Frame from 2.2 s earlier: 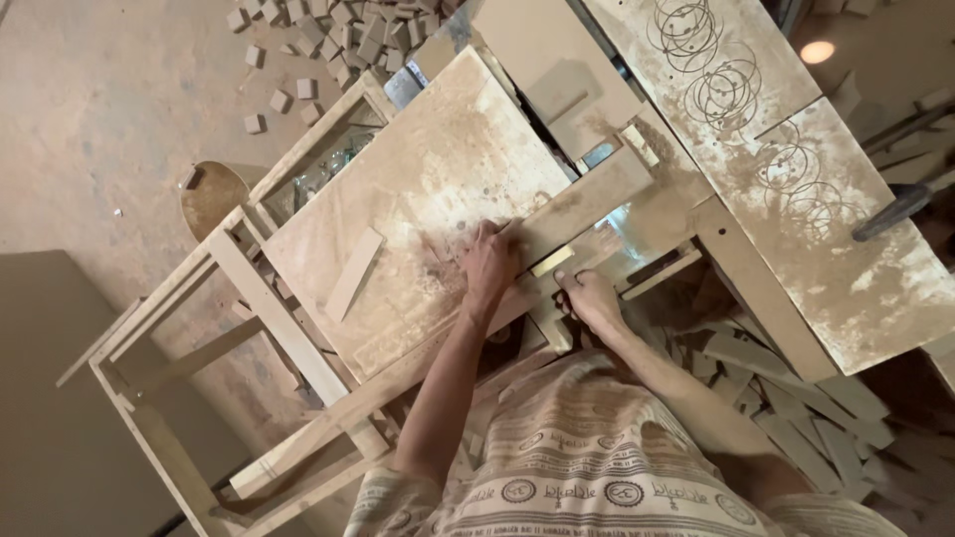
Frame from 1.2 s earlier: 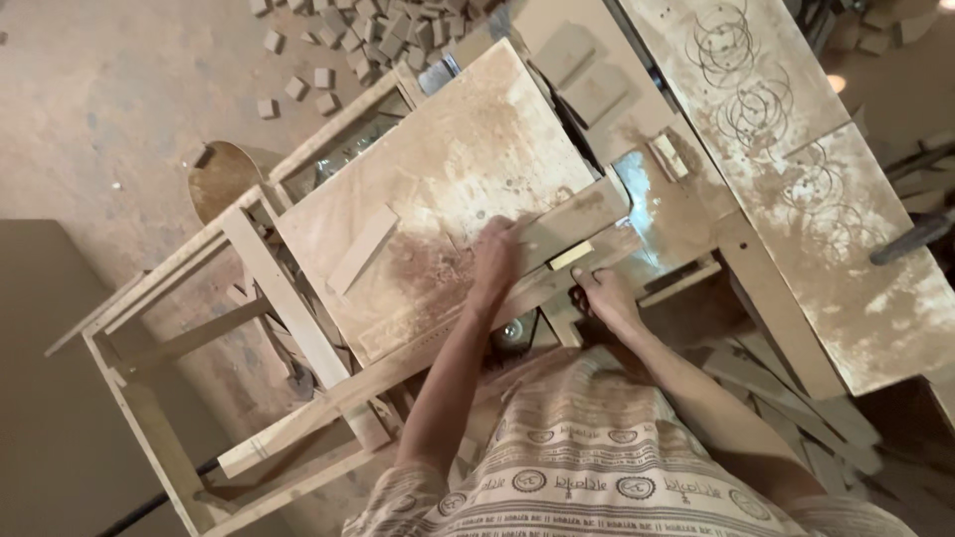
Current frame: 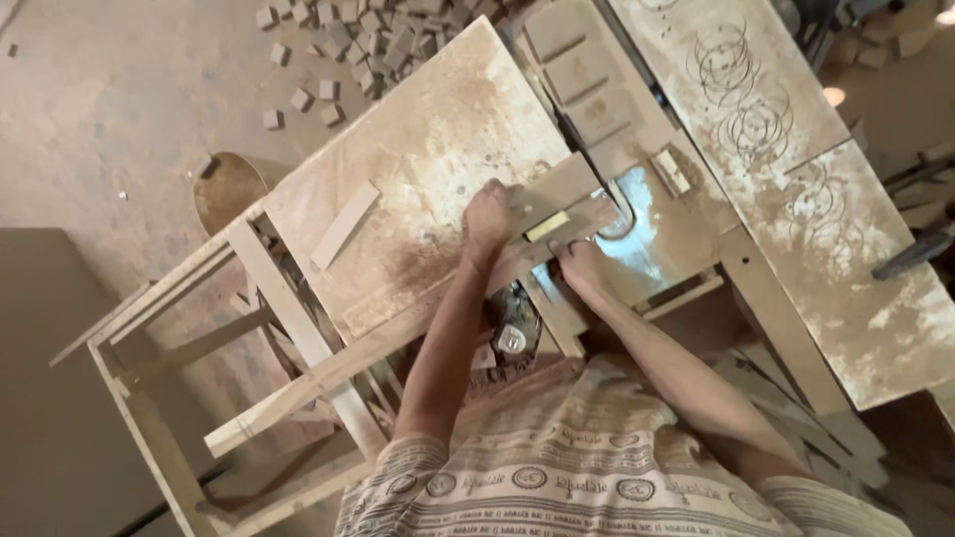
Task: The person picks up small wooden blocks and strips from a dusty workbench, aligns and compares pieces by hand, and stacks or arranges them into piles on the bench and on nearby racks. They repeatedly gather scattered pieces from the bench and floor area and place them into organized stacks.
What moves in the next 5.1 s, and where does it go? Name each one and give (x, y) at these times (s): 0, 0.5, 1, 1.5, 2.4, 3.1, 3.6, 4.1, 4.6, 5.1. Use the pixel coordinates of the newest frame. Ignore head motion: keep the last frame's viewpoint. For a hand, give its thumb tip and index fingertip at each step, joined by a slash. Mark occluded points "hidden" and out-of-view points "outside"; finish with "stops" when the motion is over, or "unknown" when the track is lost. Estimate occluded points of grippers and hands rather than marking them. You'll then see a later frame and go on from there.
sliding wooden saw table with fence: (421, 182) (437, 219) (421, 207) (405, 172) (435, 234) (437, 241) (437, 241) (436, 233) (402, 180) (435, 232)
short wooden workpiece: (545, 195) (601, 219) (601, 197) (561, 166) (652, 194) (610, 222) (615, 220) (614, 208) (566, 146) (614, 214)
left hand: (530, 205)/(522, 184) (569, 243)/(554, 223) (569, 222)/(558, 203) (555, 170)/(549, 151) (616, 275)/(587, 234) (587, 241)/(589, 210) (616, 298)/(607, 219) (612, 285)/(602, 206) (572, 216)/(562, 143) (632, 242)/(605, 197)
right hand: (553, 241)/(560, 264) (574, 281)/(577, 308) (563, 268)/(567, 299) (552, 226)/(558, 254) (661, 203)/(675, 183) (633, 214)/(640, 200) (649, 216)/(649, 203) (661, 206)/(658, 190) (724, 226)/(725, 205) (679, 226)/(679, 212)

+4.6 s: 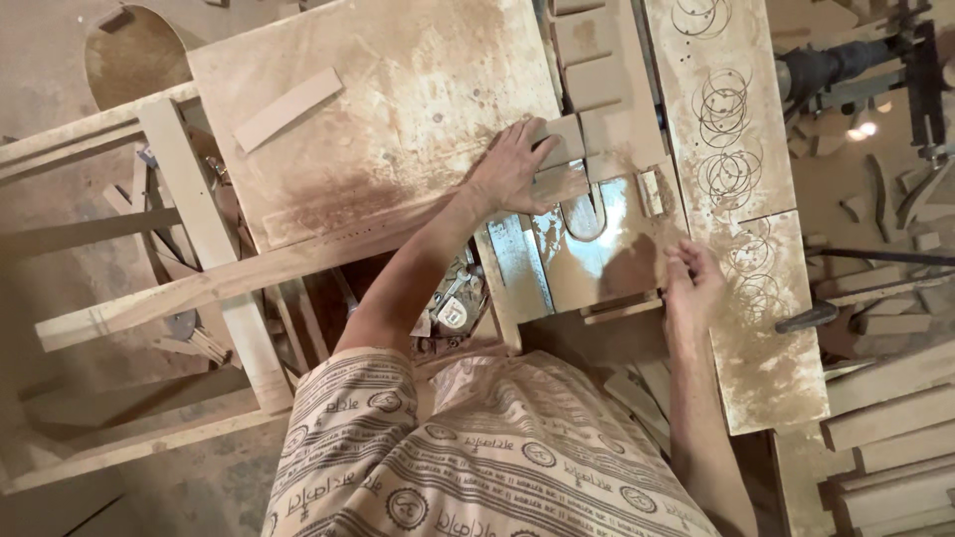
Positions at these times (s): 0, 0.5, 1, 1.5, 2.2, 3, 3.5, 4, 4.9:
sliding wooden saw table with fence: (380, 119) (401, 187) (396, 194) stops
thin wooden strip: (288, 109) (288, 109) (288, 109) (325, 201) (430, 196) (616, 60) (610, 111) (745, 211) (455, 281)
short wooden workpiece: (558, 142) (583, 220) (618, 268) (761, 315) hidden hidden hidden hidden (648, 277)
small wooden block: (577, 4) (577, 4) (577, 4) (577, 4) (577, 4) outside hidden hidden hidden
left hand: (543, 211)/(555, 137) (591, 252)/(579, 202) (597, 269)/(599, 237) (323, 208)/(321, 193) (448, 224)/(457, 225) (427, 250)/(425, 238) (443, 235)/(441, 223) (540, 279)/(544, 264) (448, 278)/(453, 287)
right hand: (673, 259)/(679, 240) (633, 248)/(635, 236) (632, 273)/(635, 258) (776, 319)/(774, 331) (515, 189)/(521, 143) (650, 36)/(658, 46) (659, 108)/(661, 111) (765, 219)/(777, 233) (640, 278)/(653, 288)

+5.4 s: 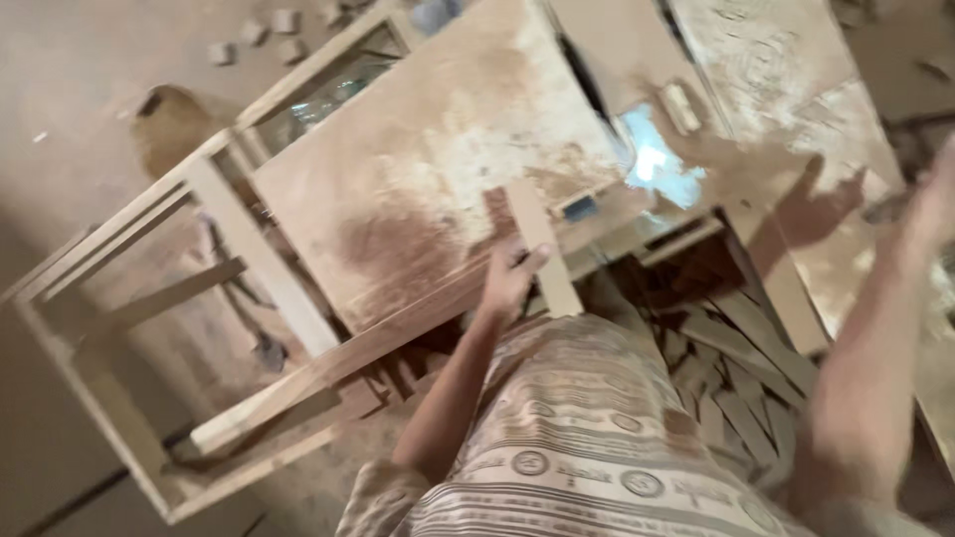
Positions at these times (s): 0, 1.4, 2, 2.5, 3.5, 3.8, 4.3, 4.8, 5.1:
thin wooden strip: (542, 248) (384, 207) stops
left hand: (547, 250)/(552, 246) (469, 260)/(470, 246) (521, 318)/(520, 302) (674, 370)/(694, 363) (778, 358)/(819, 315) (777, 356)/(821, 315) (802, 361)/(844, 314) outside (948, 396)/(914, 345)
right hand: (912, 136)/(910, 143) (629, 474)/(624, 479) outside (633, 472)/(626, 462) outside outside (944, 358)/outside (789, 428)/(836, 434) (768, 437)/(826, 425)

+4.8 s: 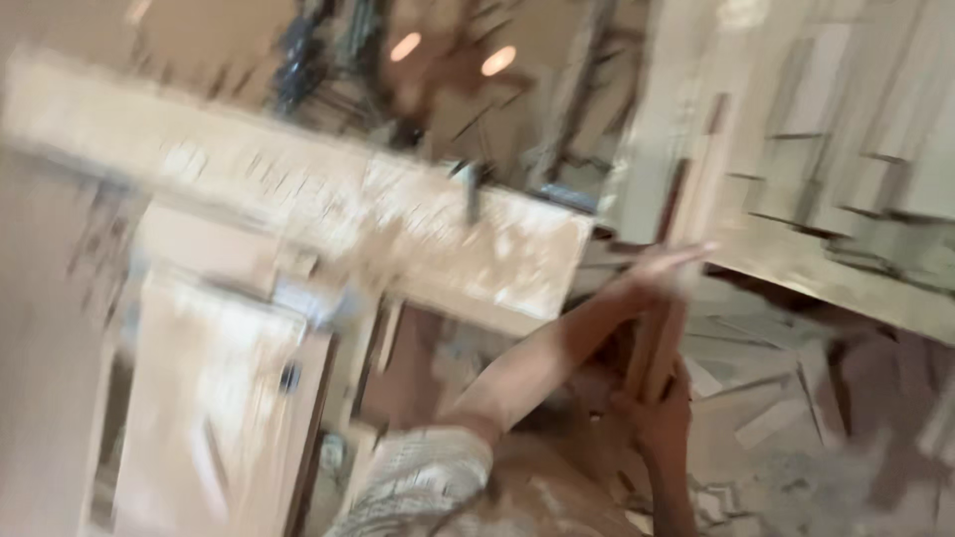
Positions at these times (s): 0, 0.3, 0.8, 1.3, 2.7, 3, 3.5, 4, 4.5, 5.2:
bundle of pale wooden planks: (689, 224) (623, 225) (430, 248) (436, 239) (446, 235) (452, 233) (428, 222) (442, 229) (445, 214) (433, 205)
bundle of long wooden planks: (657, 119) (657, 119) (657, 119) (669, 88) (553, 177) (471, 171) (421, 195) (498, 183) (503, 181) (499, 196)
medium wooden plank: (768, 86) (768, 86) (768, 86) (768, 86) (768, 86) (768, 86) (768, 86) (768, 86) (768, 86) (766, 119)
left hand: (717, 280)/(721, 241) (651, 288)/(627, 253) (473, 257)/(424, 261) (475, 240)/(401, 244) (482, 227)/(413, 239) (514, 302)/(474, 307) (491, 290)/(474, 285) (504, 278)/(451, 268) (500, 277)/(454, 262) (520, 291)/(439, 266)
right hand: (618, 390)/(674, 356) (601, 417)/(645, 362) (549, 382)/(529, 348) (640, 159)/(696, 142) (568, 297)/(602, 252) (522, 285)/(547, 241) (499, 310)/(517, 258) (546, 299)/(569, 256) (533, 311)/(574, 271) (713, 137)/(786, 127)

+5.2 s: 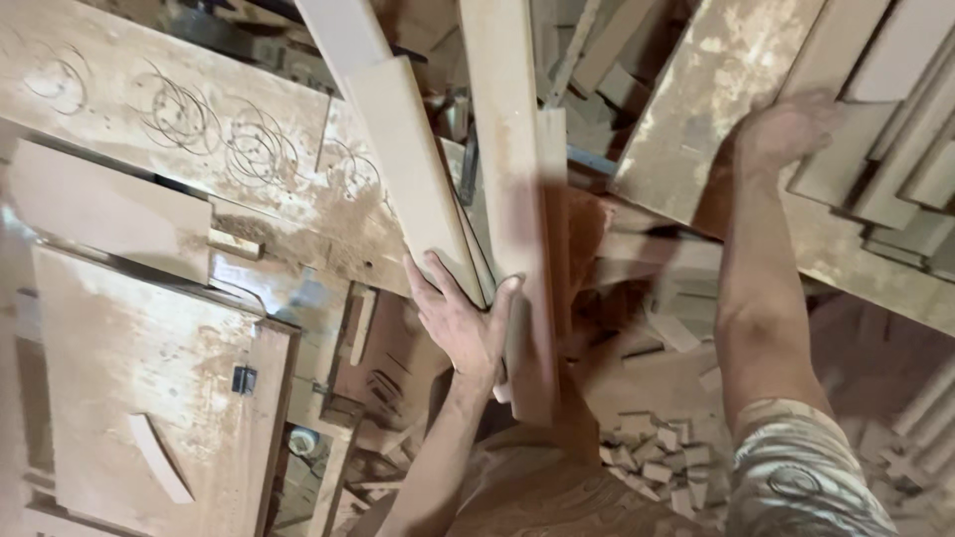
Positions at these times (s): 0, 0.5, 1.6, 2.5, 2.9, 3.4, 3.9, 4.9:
bundle of pale wooden planks: (415, 179) (402, 178) (412, 227) (342, 174) (411, 226) (401, 215) (369, 234) (366, 220)
bundle of long wooden planks: (510, 179) (510, 179) (517, 163) (346, 222) (367, 217) (373, 191) (364, 186) (260, 246)
medium wooden plank: (828, 67) (717, 147) (430, 177) hidden hidden hidden hidden (333, 356)
left hand: (519, 280)/(421, 250) (502, 250)/(427, 220) (491, 240)/(409, 213) (388, 285)/(344, 212) (404, 249)/(356, 213) (408, 214)/(346, 208) (447, 268)/(379, 253) (368, 385)/(310, 358)
right hand: (758, 84)/(852, 81) (681, 247)/(712, 217) (504, 220)/(580, 152) (432, 225)/(445, 180) (445, 227)/(450, 179) (417, 213)/(433, 157) (440, 286)/(464, 230) (454, 383)/(427, 302)

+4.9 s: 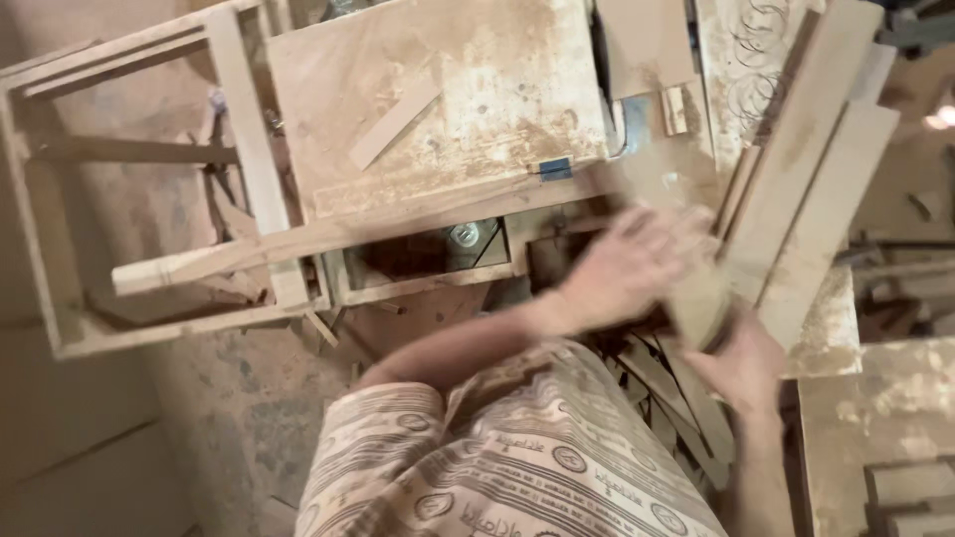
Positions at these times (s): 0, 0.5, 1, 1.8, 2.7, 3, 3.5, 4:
sliding wooden saw table with fence: (440, 104) (440, 104) (440, 104) (445, 88) (444, 92) (441, 93) (428, 5) (442, 95)
medium wooden plank: (679, 254) (416, 159) (508, 169) (536, 160) (533, 155) (584, 146) (550, 57) (532, 158)
left hand: (669, 290)/(706, 245) (393, 161)/(386, 144) (490, 161)/(488, 152) (512, 161)/(516, 138) (486, 166)/(493, 138) (529, 156)/(535, 131) (521, 60)/(530, 34) (490, 172)/(493, 145)
right hand: (680, 348)/(728, 294) (533, 185)/(541, 166) (534, 208)/(540, 178) (553, 208)/(542, 231) (552, 203)/(543, 229) (554, 199)/(545, 226) (543, 100)/(544, 125) (556, 202)/(550, 229)

